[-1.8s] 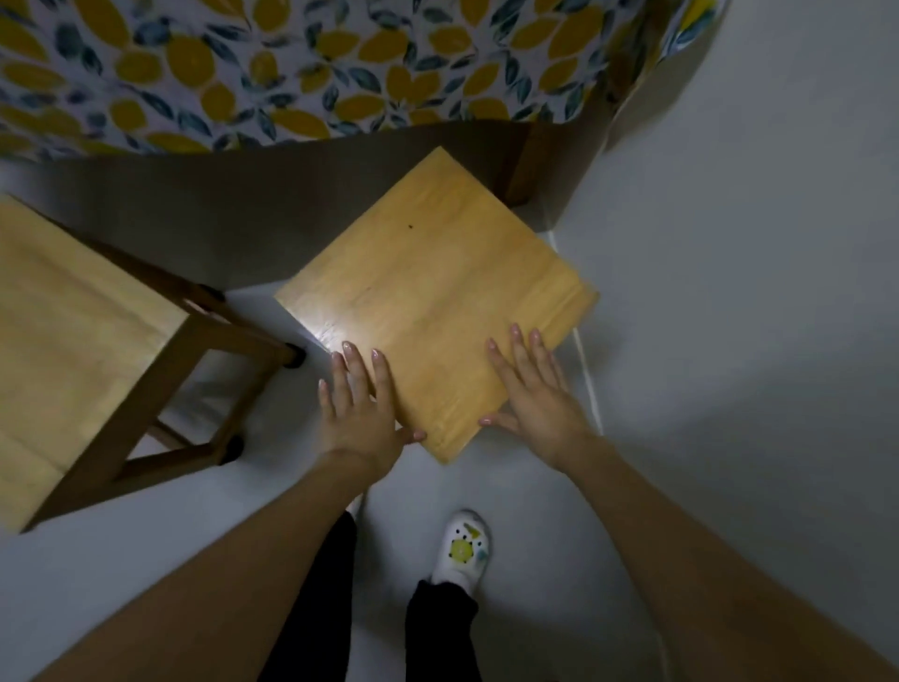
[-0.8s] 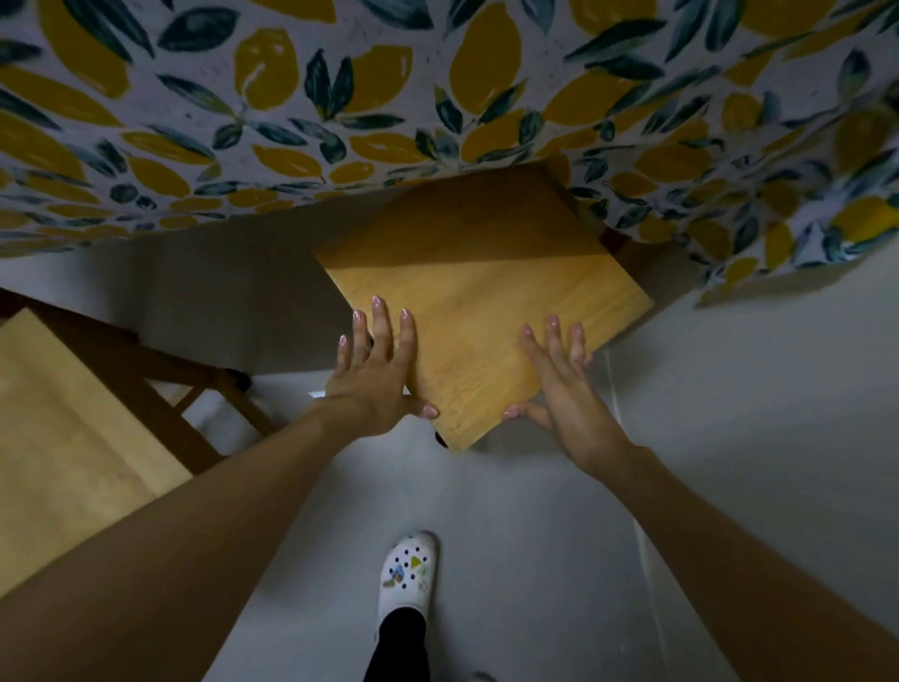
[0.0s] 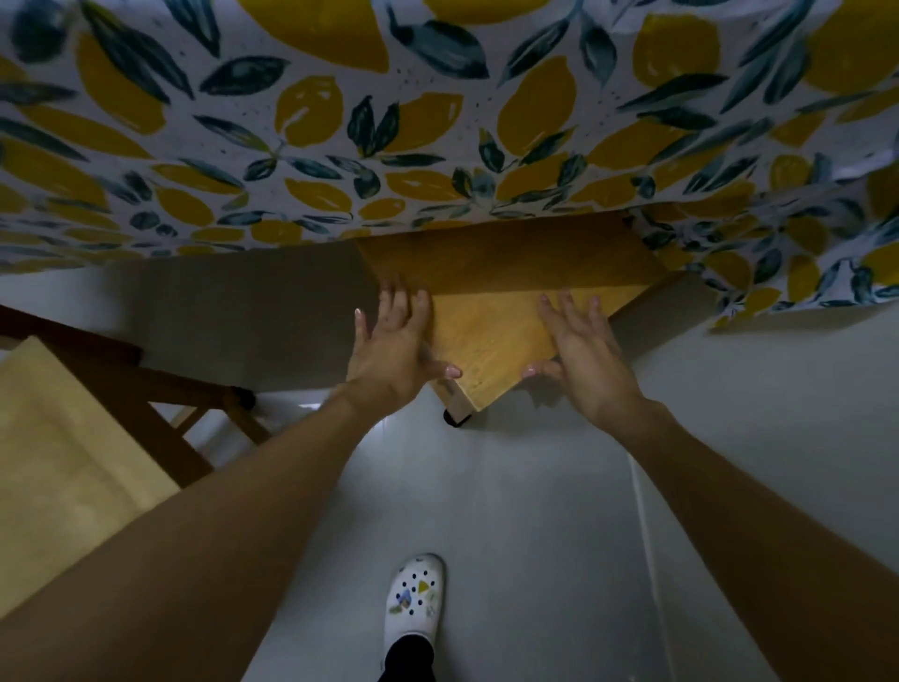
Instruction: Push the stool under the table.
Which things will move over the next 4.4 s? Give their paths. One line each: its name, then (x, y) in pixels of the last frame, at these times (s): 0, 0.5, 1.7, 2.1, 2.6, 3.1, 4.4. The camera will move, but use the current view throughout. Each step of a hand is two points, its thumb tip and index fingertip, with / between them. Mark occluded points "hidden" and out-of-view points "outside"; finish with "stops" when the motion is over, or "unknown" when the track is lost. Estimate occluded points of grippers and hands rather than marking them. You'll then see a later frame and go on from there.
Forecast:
square wooden stool: (506, 281) (498, 316) (498, 316) (498, 316) (498, 316) (498, 316) hidden
square wooden stool: (77, 450) (77, 450) (123, 466) (93, 382) (58, 303) outside hidden
left hand: (460, 367)/(422, 279) (221, 580)/(205, 500) outside outside (3, 459)/outside outside unknown
right hand: (524, 364)/(545, 291) (393, 507)/(419, 430) outside/(29, 641) (64, 582)/(40, 496) (91, 430)/(71, 358) outside unknown

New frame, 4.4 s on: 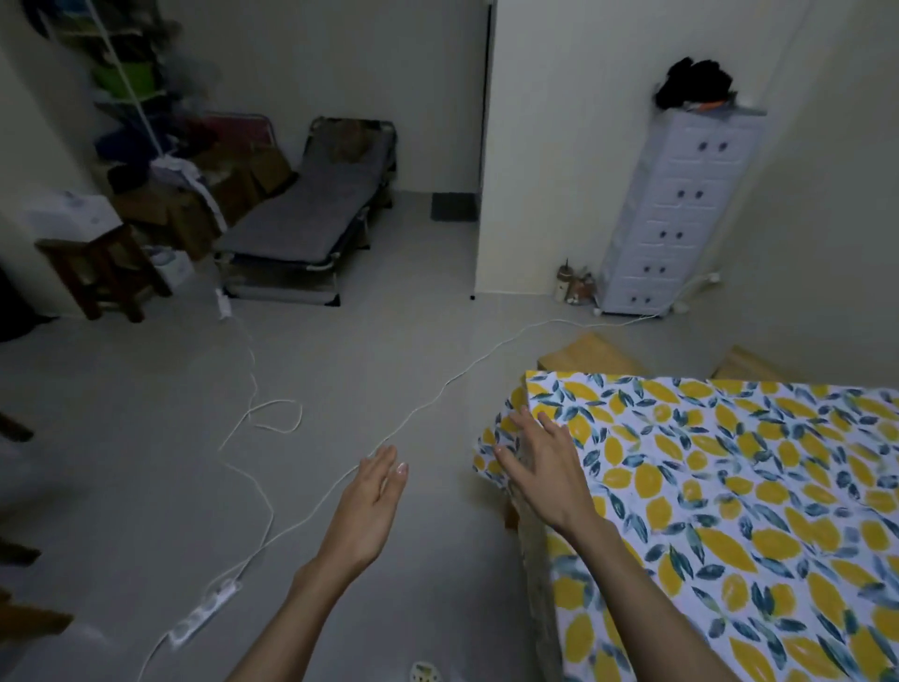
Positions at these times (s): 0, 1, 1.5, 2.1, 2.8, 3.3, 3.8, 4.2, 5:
square wooden stool: (751, 368) (751, 368) (751, 368) (751, 368) (751, 368) (769, 387) (778, 407) (811, 444) (802, 453)
left hand: (402, 465)/(393, 442) (533, 213)/(538, 209) (609, 187)/(616, 186) (701, 203)/(719, 206) (748, 313)/(767, 320) (750, 354)/(770, 364) (766, 371)/(786, 384) (793, 402)/(814, 417) (746, 379)/(770, 387)
right hand: (500, 443)/(509, 413) (571, 223)/(592, 224) (643, 197)/(662, 205) (711, 220)/(731, 232) (739, 331)/(749, 346) (737, 360)/(746, 376) (746, 376)/(759, 393) (774, 410)/(792, 429) (731, 382)/(744, 400)

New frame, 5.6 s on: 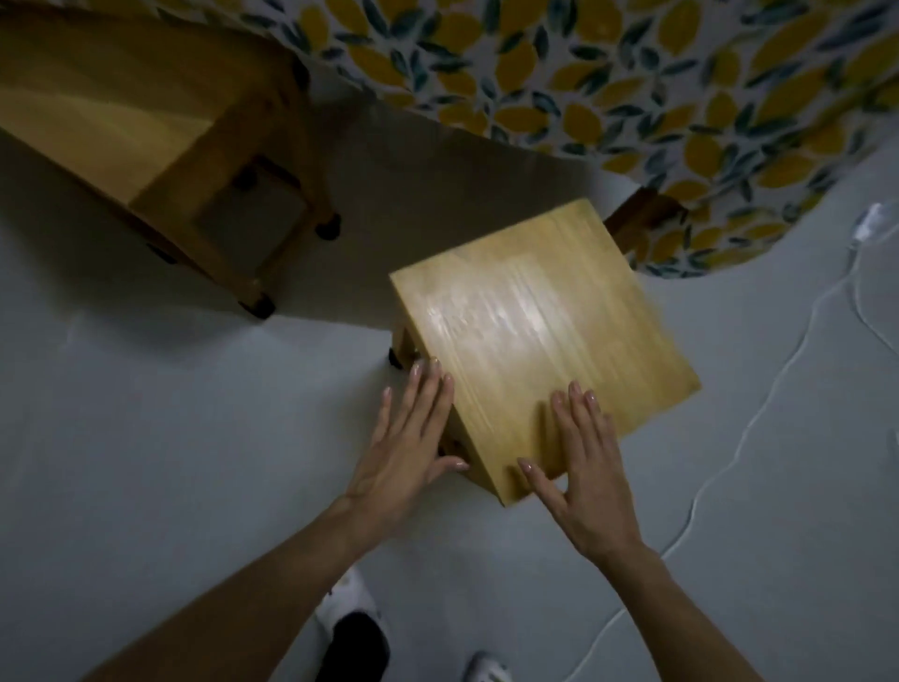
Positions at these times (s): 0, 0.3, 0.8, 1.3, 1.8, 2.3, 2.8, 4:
square wooden stool: (140, 120) (140, 120) (140, 120) (140, 120) (140, 120) (140, 120) (140, 120) (186, 162)
square wooden stool: (541, 345) (520, 326) (511, 300) (511, 210) (510, 199) (523, 226) (565, 265) (565, 265)
left hand: (463, 468)/(438, 384) (496, 492)/(476, 392) (504, 453)/(478, 341) (510, 286)/(484, 190) (511, 234)/(490, 139) (509, 235)/(486, 144) (259, 161)/(248, 125) (40, 172)/(14, 93)
right hand: (523, 457)/(556, 393) (553, 487)/(569, 427) (552, 450)/(564, 396) (567, 298)/(571, 229) (562, 231)/(563, 188) (551, 211)/(562, 174) (352, 189)/(396, 151) (74, 191)/(100, 128)

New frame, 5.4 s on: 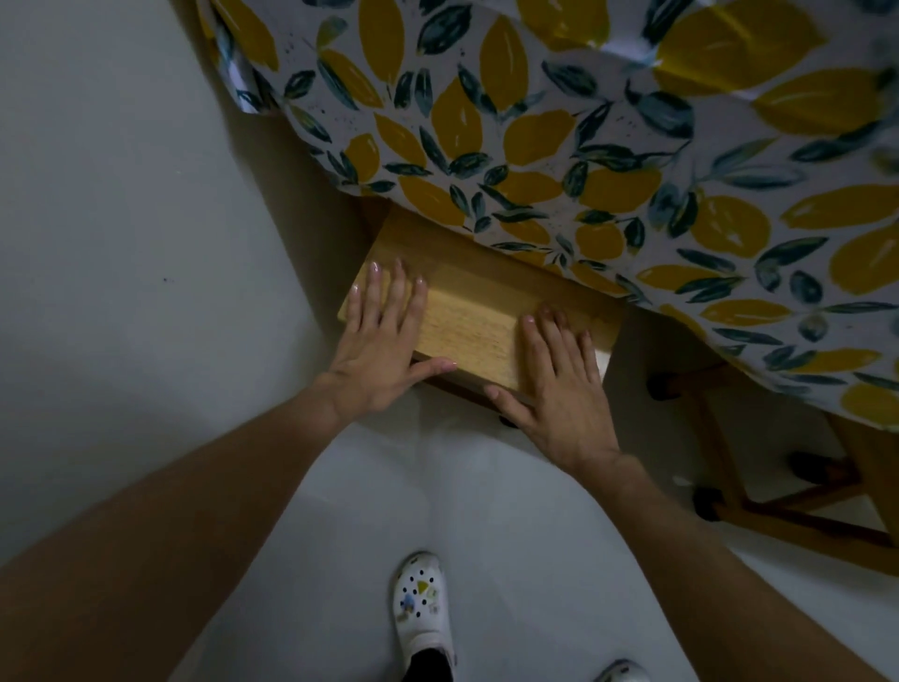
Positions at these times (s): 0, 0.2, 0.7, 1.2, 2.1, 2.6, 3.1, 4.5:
square wooden stool: (478, 302) (471, 311) (399, 299) stops
square wooden stool: (829, 471) (829, 471) (829, 471) (820, 447) (810, 435) (834, 482) (879, 470) outside
left hand: (455, 356)/(415, 274) (497, 389)/(462, 309) (855, 541)/(864, 454) outside outside outside outside outside
right hand: (490, 381)/(530, 316) (545, 413)/(598, 344) outside outside outside outside outside outside

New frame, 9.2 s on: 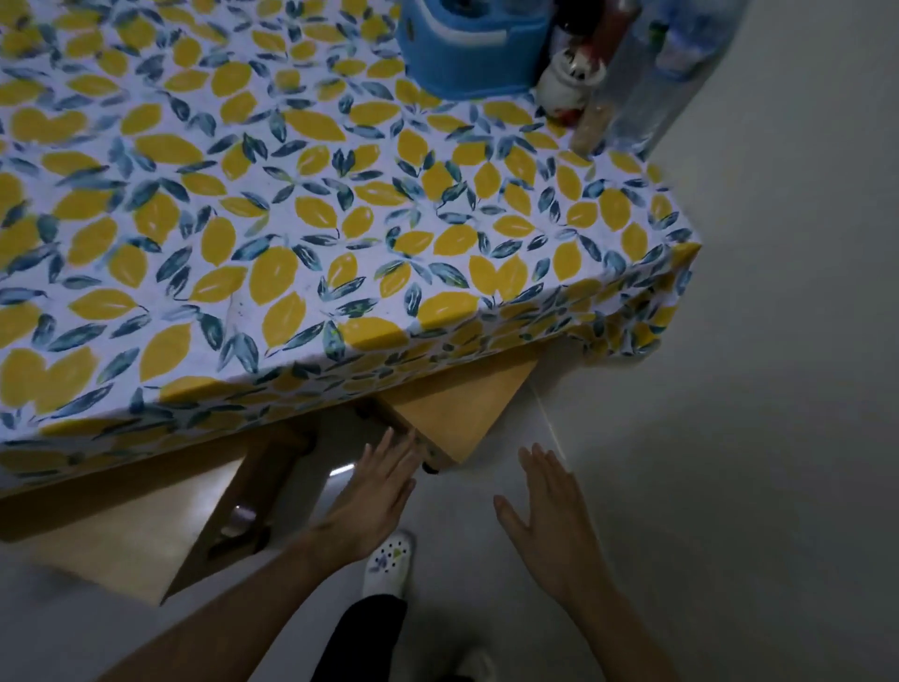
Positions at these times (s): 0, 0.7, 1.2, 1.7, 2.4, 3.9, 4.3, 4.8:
square wooden stool: (457, 401) (461, 385) (459, 400) (468, 419) (473, 381) (437, 398) stops
square wooden stool: (140, 513) (140, 513) (140, 513) (140, 513) (140, 513) (140, 513) (147, 481) (159, 513)
left hand: (417, 478)/(424, 436) (434, 441)/(433, 411) (468, 482)/(464, 450) (461, 495)/(446, 453) (490, 441)/(473, 407) (77, 582)/(53, 550) (73, 531)/(56, 496) (101, 586)/(70, 563)
right hand: (500, 495)/(523, 443) (450, 459)/(462, 421) (494, 482)/(491, 442) (513, 499)/(517, 452) (538, 431)/(531, 391) (166, 587)/(186, 519) (104, 582)/(123, 516) (162, 613)/(153, 550)

